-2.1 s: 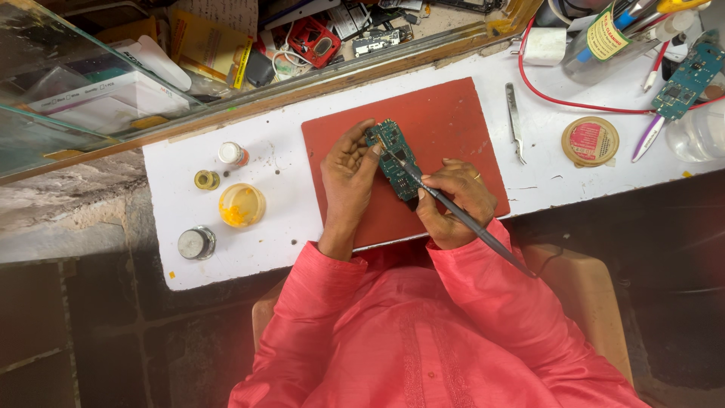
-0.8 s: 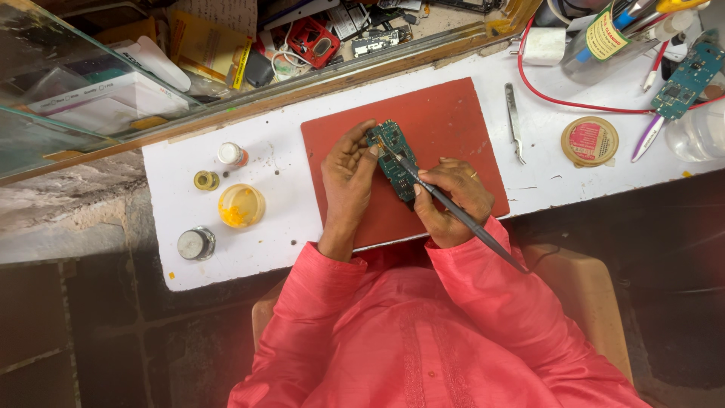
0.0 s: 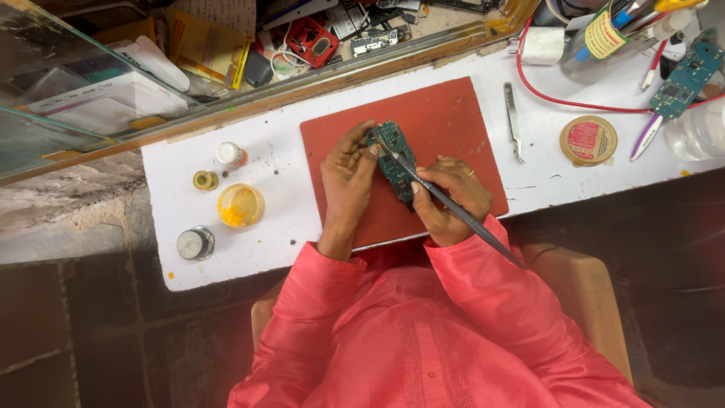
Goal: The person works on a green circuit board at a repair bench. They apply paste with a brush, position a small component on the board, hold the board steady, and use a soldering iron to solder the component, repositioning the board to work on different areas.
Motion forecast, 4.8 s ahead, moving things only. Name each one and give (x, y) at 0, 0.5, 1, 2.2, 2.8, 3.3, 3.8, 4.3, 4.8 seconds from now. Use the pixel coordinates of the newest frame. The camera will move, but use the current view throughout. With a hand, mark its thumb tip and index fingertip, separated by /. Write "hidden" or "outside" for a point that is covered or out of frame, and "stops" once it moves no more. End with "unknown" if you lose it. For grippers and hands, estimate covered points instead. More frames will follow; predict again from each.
green circuit board: (395, 161) (396, 160) (396, 161) (398, 174) (408, 177) (394, 166) (398, 169) stops
dark soldering iron: (453, 206) (460, 208) (451, 204) (507, 192) (534, 190) (516, 196) (498, 208) (493, 212) (493, 211)
left hand: (376, 146)/(372, 120) (375, 146)/(371, 120) (377, 146)/(371, 120) (395, 139)/(410, 117) (411, 202)/(391, 166) (391, 189)/(390, 147) stops
right hand: (415, 181)/(422, 171) (422, 182)/(429, 176) (414, 179)/(422, 168) (479, 176)/(491, 167) (497, 177)/(506, 165) (474, 184)/(481, 171) (458, 191)/(460, 181) stops

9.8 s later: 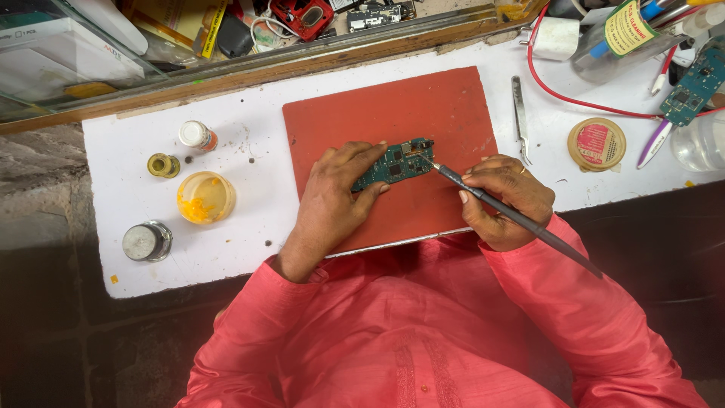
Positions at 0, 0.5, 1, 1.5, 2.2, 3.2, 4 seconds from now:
green circuit board: (392, 164) (391, 164) (392, 165) (391, 164) (391, 165) (395, 165) (410, 193)
left hand: (387, 189)/(387, 144) (387, 190)/(386, 144) (387, 188)/(386, 144) (387, 189)/(386, 143) (387, 189)/(385, 144) (395, 188)/(378, 149) (405, 263)/(396, 198)

